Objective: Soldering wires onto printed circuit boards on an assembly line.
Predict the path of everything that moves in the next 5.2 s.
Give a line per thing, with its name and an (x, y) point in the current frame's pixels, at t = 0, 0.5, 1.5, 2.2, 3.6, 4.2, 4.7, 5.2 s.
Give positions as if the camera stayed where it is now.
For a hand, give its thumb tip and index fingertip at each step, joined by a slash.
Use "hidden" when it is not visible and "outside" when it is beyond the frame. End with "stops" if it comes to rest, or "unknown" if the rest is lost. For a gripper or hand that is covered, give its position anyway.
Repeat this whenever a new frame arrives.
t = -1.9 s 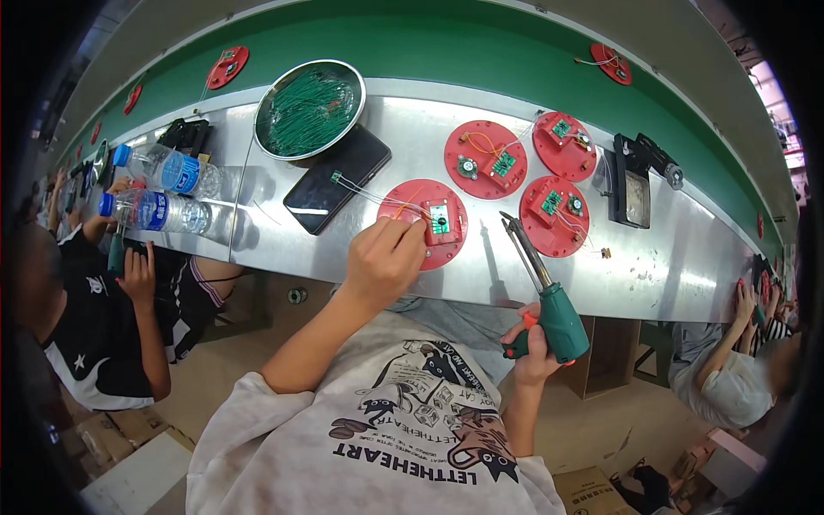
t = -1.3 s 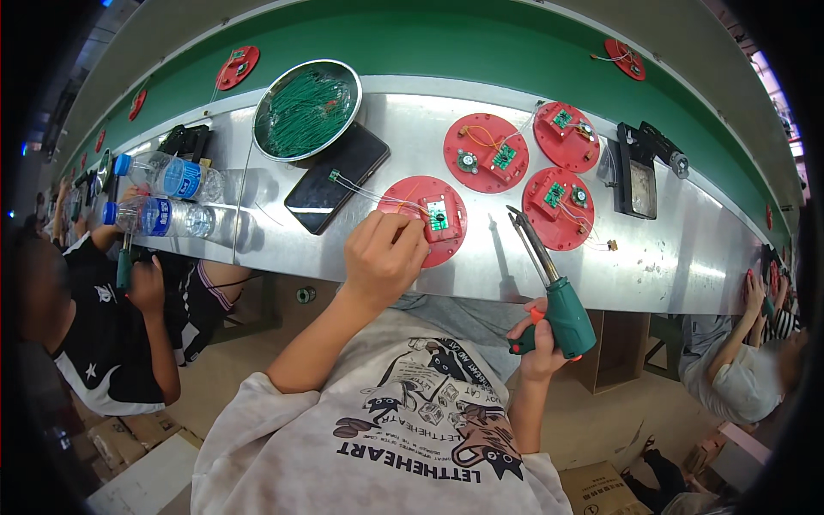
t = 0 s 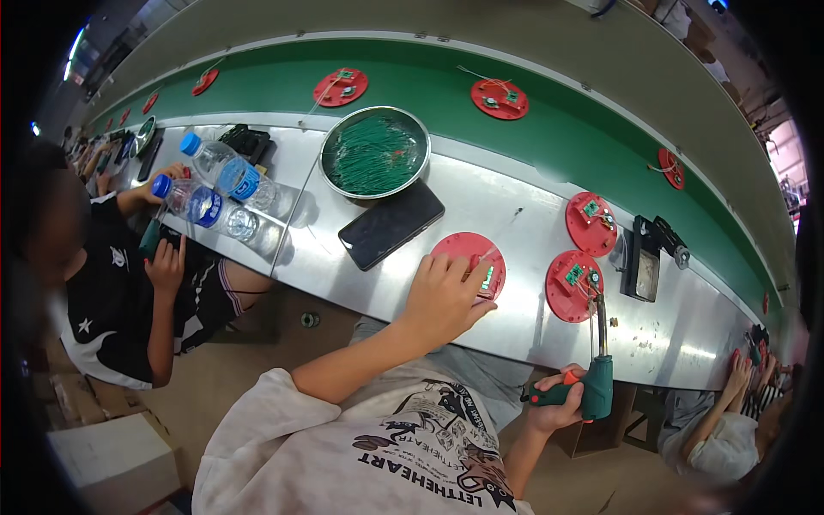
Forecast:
green soldering gun: (597, 381) (597, 379) (576, 368) (529, 355) (542, 356) (533, 358) (531, 357) (549, 360)
short green wire: hidden hidden (393, 139) (466, 265) hidden (468, 268) stops
left hand: (487, 309)/(488, 266) (404, 162)/(400, 157) (389, 144)/(388, 138) (455, 279)/(452, 275) (444, 272)/(448, 260) (455, 276)/(462, 268) stops
right hand: (581, 384)/(576, 371) (579, 382)/(578, 367) (554, 378)/(553, 359) (505, 366)/(510, 349) (517, 367)/(522, 343) (507, 370)/(512, 347) (506, 369)/(508, 350) (523, 371)/(527, 347)

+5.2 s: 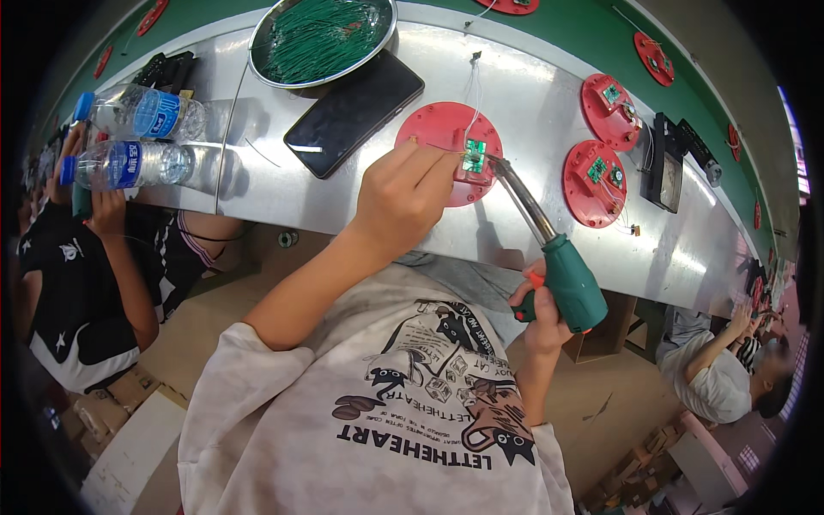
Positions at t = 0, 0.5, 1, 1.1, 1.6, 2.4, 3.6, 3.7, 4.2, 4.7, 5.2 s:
green soldering gun: (570, 277) (698, 314) (679, 288) (675, 283) (666, 284) (665, 275) (666, 277) (666, 281) (551, 294) (551, 292) (568, 294)
red disc with circuit board: (448, 153) (448, 153) (448, 153) (452, 155) (646, 36) stops
red disc with circuit board: (507, 4) (507, 4) (507, 4) (507, 4) (507, 4) (567, 32) (450, 172) stops
short green wire: hidden hidden hidden hidden hidden hidden outside (409, 20) (461, 172) stops
left hand: (443, 176)/(453, 158) (442, 175)/(454, 159) (452, 172)/(461, 140) (456, 180)/(477, 138) (558, 13)/outside (543, 38)/(524, 15) outside (395, 34)/(395, 31) (447, 179)/(448, 170) stops
right hand: (539, 289)/(542, 259) (673, 311)/(673, 281) (660, 284)/(659, 257) (654, 279)/(653, 254) (652, 279)/(647, 259) (652, 270)/(644, 250) (653, 272)/(645, 250) (647, 278)/(640, 254) (521, 306)/(528, 279) (517, 307)/(523, 276) (531, 308)/(541, 271)

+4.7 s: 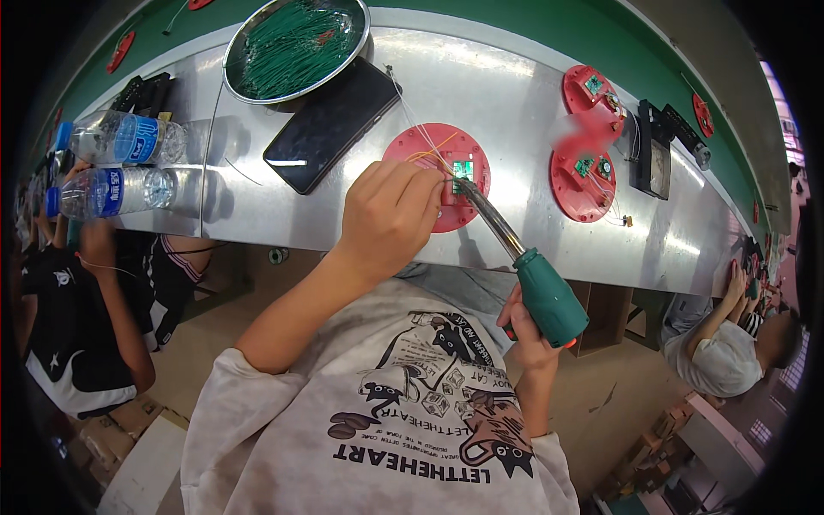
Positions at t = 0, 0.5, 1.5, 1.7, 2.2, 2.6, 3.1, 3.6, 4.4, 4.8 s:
green soldering gun: (547, 291) (564, 292) (556, 294) (552, 294) (570, 295) (594, 295) (618, 304) (637, 328) (647, 302) (646, 287)
red disc with circuit board: (435, 176) (435, 176) (435, 176) (435, 176) (435, 176) (435, 176) (459, 172) outside stops
red disc with circuit board: (592, 102) (592, 102) (592, 102) (592, 102) (592, 102) (592, 102) (592, 102) (596, 106) (454, 162) (441, 167)
left hand: (436, 188)/(437, 179) (435, 188)/(437, 182) (432, 200)/(436, 188) (429, 199)/(436, 185) (431, 201)/(436, 186) (432, 199)/(435, 184) (447, 183)/(481, 141) (586, 89)/(607, 75) (420, 163)/(420, 165) (298, 41)/(308, 33)
right hand: (513, 309)/(517, 278) (528, 309)/(536, 271) (520, 311)/(532, 272) (518, 311)/(526, 274) (537, 310)/(538, 277) (565, 306)/(559, 278) (595, 308)/(592, 283) (620, 327)/(614, 308) (631, 298)/(624, 280) (630, 285)/(620, 268)

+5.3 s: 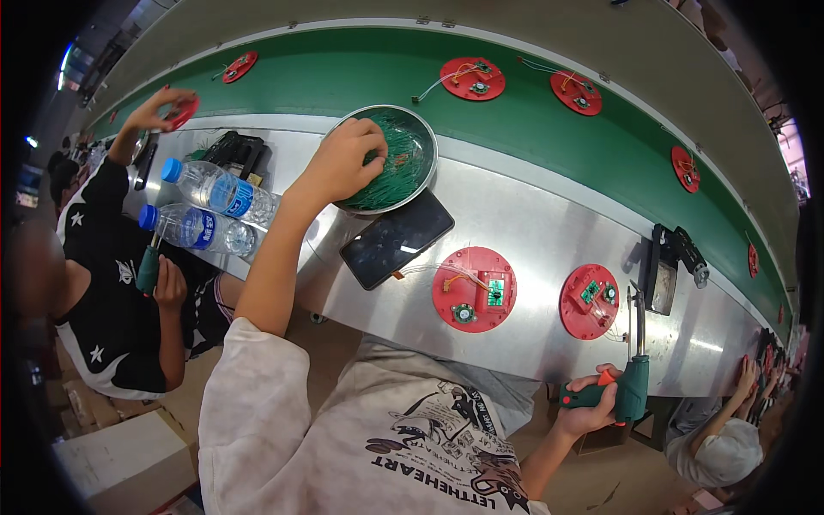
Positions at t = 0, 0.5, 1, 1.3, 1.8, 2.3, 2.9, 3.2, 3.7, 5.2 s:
green soldering gun: (632, 386) (628, 389) (564, 383) (556, 385) (558, 385) (560, 385) (563, 385) (577, 384) (572, 386) (557, 386)
short green wire: hidden (410, 157) (482, 289) (482, 292) (484, 292) (486, 291) (486, 292) (487, 291) (485, 291) (492, 296)
left hand: (378, 158)/(379, 155) (404, 169)/(401, 164) (470, 300)/(471, 294) (470, 299)/(471, 295) (472, 298)/(472, 295) (473, 300)/(475, 296) (473, 302)/(473, 298) (473, 300)/(473, 298) (477, 298)/(474, 297) (484, 299)/(481, 294)
right hand: (615, 384)/(611, 370) (606, 389)/(603, 372) (535, 391)/(542, 368) (524, 394)/(532, 374) (527, 393)/(534, 372) (528, 393)/(537, 369) (530, 396)/(537, 374) (547, 397)/(547, 374) (545, 397)/(552, 370) (530, 393)/(539, 373)

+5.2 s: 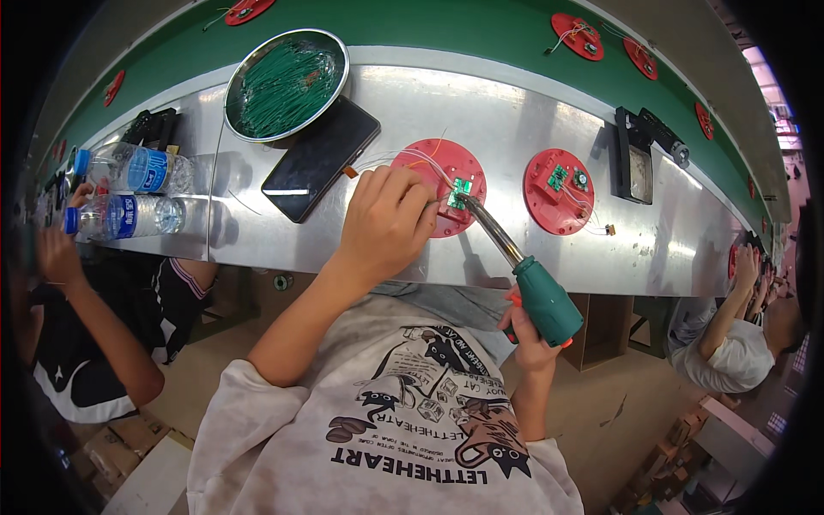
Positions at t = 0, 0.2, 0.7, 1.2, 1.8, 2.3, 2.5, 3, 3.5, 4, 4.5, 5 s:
green soldering gun: (543, 296) (541, 296) (541, 298) (546, 292) (576, 300) (588, 302) (591, 302) (597, 300) (653, 308) (645, 310) (658, 289) (664, 291)
red disc with circuit board: (436, 188) (436, 188) (436, 188) (436, 188) (436, 188) (436, 188) (436, 188) (447, 184) outside stops
red disc with circuit board: (577, 36) (577, 36) (577, 36) (577, 36) (577, 36) (577, 36) (577, 36) (577, 36) (577, 36) (673, 86) (460, 152) (438, 176)
short green wire: (442, 201) (442, 200) (445, 197) (445, 197) (443, 198) (386, 218) (386, 218) hidden hidden hidden hidden hidden
left hand: (432, 206)/(426, 199) (427, 206)/(427, 199) (428, 208)/(431, 199) (429, 207)/(430, 203) (428, 206)/(429, 204) (355, 212)/(347, 195) (370, 233)/(366, 217) (362, 193)/(370, 182) (568, 39)/(567, 8) (639, 82)/(628, 66) (455, 139)/(479, 118) (285, 71)/(291, 68)
right hand: (513, 309)/(518, 283) (514, 310)/(520, 282) (512, 312)/(516, 285) (513, 312)/(517, 286) (549, 310)/(545, 286) (560, 309)/(559, 283) (564, 306)/(562, 281) (575, 306)/(579, 280) (639, 305)/(631, 281) (636, 303)/(628, 287) (649, 285)/(639, 269) (657, 281)/(646, 267)

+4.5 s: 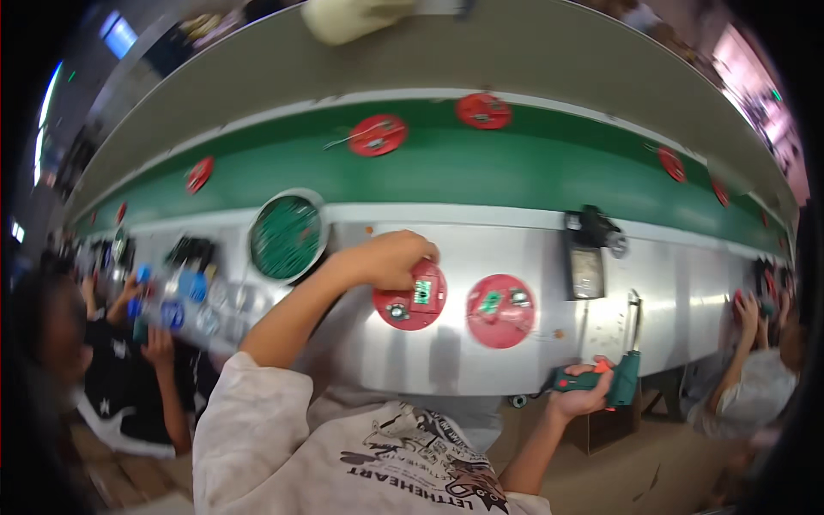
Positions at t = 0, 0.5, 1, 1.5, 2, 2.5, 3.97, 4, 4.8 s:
green soldering gun: (624, 377) (631, 378) (636, 376) (634, 376) (634, 372) (636, 372) (490, 388) (490, 388) (502, 391)
red disc with circuit board: (409, 294) (399, 310) stops
left hand: (415, 279)/(436, 257) (290, 229)/(294, 225) (304, 214)/(302, 214) (305, 214)/(304, 214) (300, 214)/(300, 212) (299, 220)/(298, 218) (396, 323)/(395, 317) stops
right hand: (613, 375)/(605, 362) (623, 369)/(613, 358) (629, 372)/(619, 360) (626, 370)/(617, 360) (627, 368)/(617, 357) (626, 368)/(616, 357) (465, 400)/(467, 384) (465, 400)/(466, 383) (475, 401)/(480, 377)

